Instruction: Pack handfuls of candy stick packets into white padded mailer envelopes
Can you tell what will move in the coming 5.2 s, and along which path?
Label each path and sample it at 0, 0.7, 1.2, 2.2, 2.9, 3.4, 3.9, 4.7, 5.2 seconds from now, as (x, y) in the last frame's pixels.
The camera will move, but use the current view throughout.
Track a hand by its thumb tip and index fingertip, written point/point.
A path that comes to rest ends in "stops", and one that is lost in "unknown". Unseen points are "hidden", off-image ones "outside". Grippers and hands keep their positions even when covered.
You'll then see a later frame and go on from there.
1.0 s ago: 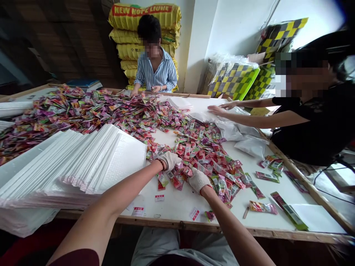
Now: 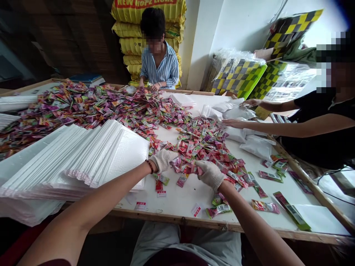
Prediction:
white padded mailer envelope: (128, 157) (128, 157) (128, 157) (128, 157) (128, 157) (128, 157) (128, 157) (155, 168) (164, 174)
white padded mailer envelope: hidden hidden hidden hidden hidden hidden hidden (129, 174) (136, 177)
handful of candy stick packets: (191, 169) (181, 172) (182, 176) (184, 180) (186, 166) (176, 179) (187, 187) (198, 187) (186, 189)
left hand: (172, 165)/(175, 160) (161, 176)/(164, 172) (163, 173)/(164, 169) (163, 176)/(163, 173) (166, 180)/(166, 172) (176, 178)/(174, 180) (178, 171)/(186, 172) (173, 190)/(169, 181) (183, 179)/(185, 182)
right hand: (198, 173)/(194, 168) (186, 177)/(184, 172) (186, 177)/(186, 174) (189, 182)/(188, 178) (186, 171)/(184, 166) (180, 175)/(180, 177) (181, 183)/(180, 176) (194, 191)/(196, 171) (191, 198)/(189, 182)

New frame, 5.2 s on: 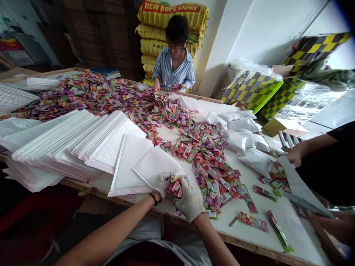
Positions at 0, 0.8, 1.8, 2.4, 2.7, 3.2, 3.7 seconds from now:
white padded mailer envelope: (157, 168) (158, 165) (169, 155) (183, 147) (193, 144) (180, 166) (179, 166)
handful of candy stick packets: (176, 187) (179, 188) (195, 161) (198, 128) (202, 123) hidden hidden
right hand: (179, 196)/(180, 180) (178, 188)/(181, 178) (201, 162)/(200, 162) (217, 140)/(217, 139) (222, 136)/(224, 142) (192, 198)/(189, 202) unknown

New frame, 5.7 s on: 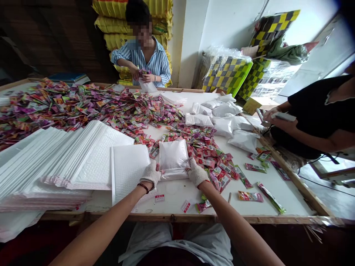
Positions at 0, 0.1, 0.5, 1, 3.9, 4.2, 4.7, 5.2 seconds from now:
white padded mailer envelope: (174, 158) (172, 161) (194, 121) (200, 120) stops
handful of candy stick packets: hidden hidden hidden hidden hidden (221, 178) (241, 185) (210, 184)
left hand: (164, 172)/(161, 169) (167, 171)/(163, 170) (173, 135)/(181, 137) (195, 177)/(194, 163) (165, 189)/(167, 186) (162, 197)/(164, 195) (180, 164)/(179, 163) (184, 162)/(180, 157)
right hand: (187, 169)/(188, 162) (184, 169)/(187, 167) (207, 136)/(201, 135) (200, 180)/(202, 165) unknown

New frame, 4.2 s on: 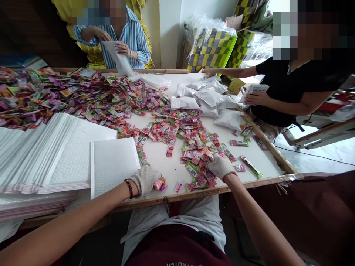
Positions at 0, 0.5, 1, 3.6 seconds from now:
handful of candy stick packets: (209, 157) (227, 161) (199, 164) (227, 155)
left hand: (154, 184)/(156, 182) (168, 151)/(168, 150) (173, 148)/(169, 143) (175, 149)/(175, 146)
right hand: (206, 163)/(211, 160) (222, 165)/(221, 163) (198, 172)/(199, 165) (229, 165)/(226, 161)

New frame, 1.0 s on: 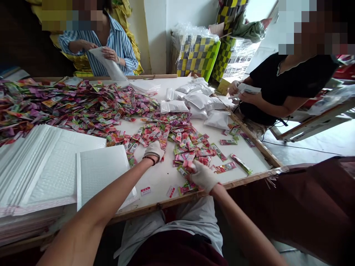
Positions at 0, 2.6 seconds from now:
handful of candy stick packets: (190, 166) (216, 155)
right hand: (189, 174)/(191, 167) (218, 164)/(215, 161)

